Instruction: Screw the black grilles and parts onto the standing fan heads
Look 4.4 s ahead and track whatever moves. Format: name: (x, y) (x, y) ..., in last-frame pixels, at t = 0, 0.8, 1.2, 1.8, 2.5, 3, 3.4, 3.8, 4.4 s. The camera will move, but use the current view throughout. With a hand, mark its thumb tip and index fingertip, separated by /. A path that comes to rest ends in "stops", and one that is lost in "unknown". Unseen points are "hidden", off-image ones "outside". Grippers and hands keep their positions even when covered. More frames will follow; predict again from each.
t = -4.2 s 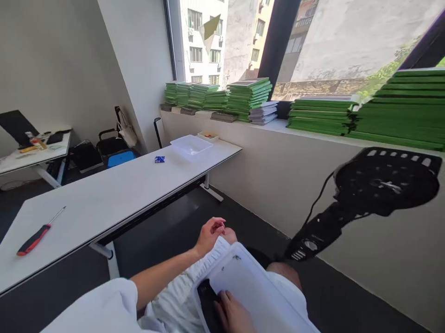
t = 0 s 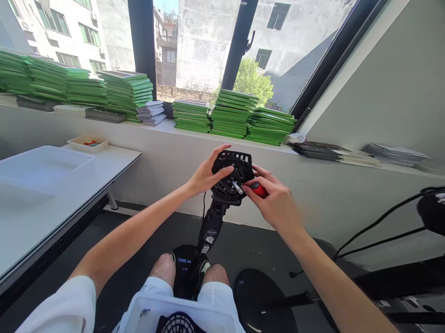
red and black screwdriver: (257, 190) (259, 186) (259, 184) (261, 183) (260, 181) (256, 185) (259, 193) (285, 206) (236, 309)
translucent white parts tray: (181, 316) (181, 316) (181, 316) (181, 316) (181, 316) (181, 316) (181, 316) (181, 316) outside
left hand: (232, 166)/(228, 145) (231, 155)/(234, 150) (231, 155)/(235, 150) (229, 155)/(234, 149) (226, 154)/(231, 147) (236, 179)/(239, 172) (239, 177)/(239, 176) (239, 178)/(240, 176) (237, 174)/(237, 173)
right hand: (244, 184)/(245, 187) (246, 182)/(246, 187) (245, 181)/(247, 186) (244, 178)/(246, 185) (242, 174)/(250, 168) (242, 171)/(246, 169) (249, 174)/(247, 179) (283, 197)/(281, 197) (205, 326)/(192, 313)

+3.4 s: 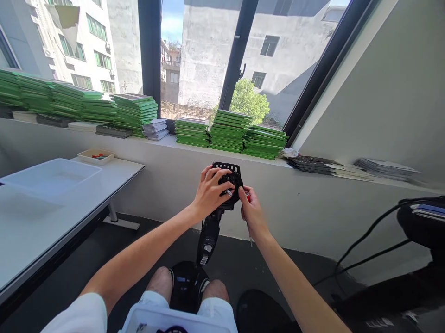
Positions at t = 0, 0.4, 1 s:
red and black screwdriver: (249, 203) (267, 214) (231, 324)
translucent white parts tray: (175, 321) (175, 321) outside
right hand: (239, 186)/(239, 191) (265, 206)/(264, 206) outside/(188, 328)

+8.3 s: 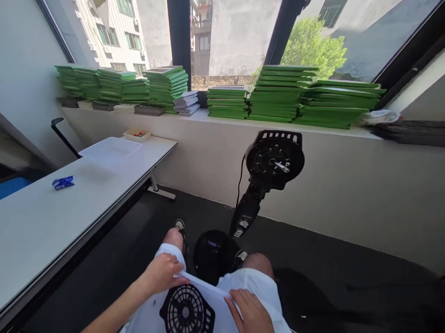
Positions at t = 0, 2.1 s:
translucent white parts tray: (191, 307) (194, 298)

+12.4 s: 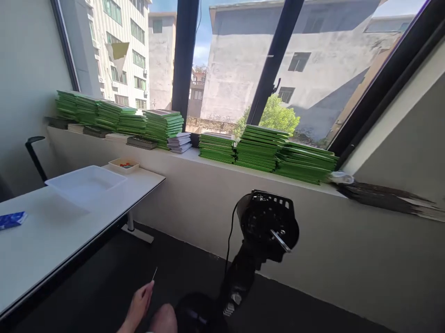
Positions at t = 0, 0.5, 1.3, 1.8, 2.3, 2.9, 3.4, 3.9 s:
red and black screwdriver: hidden outside outside (366, 324) (368, 327) (367, 324) (364, 319) (365, 309)

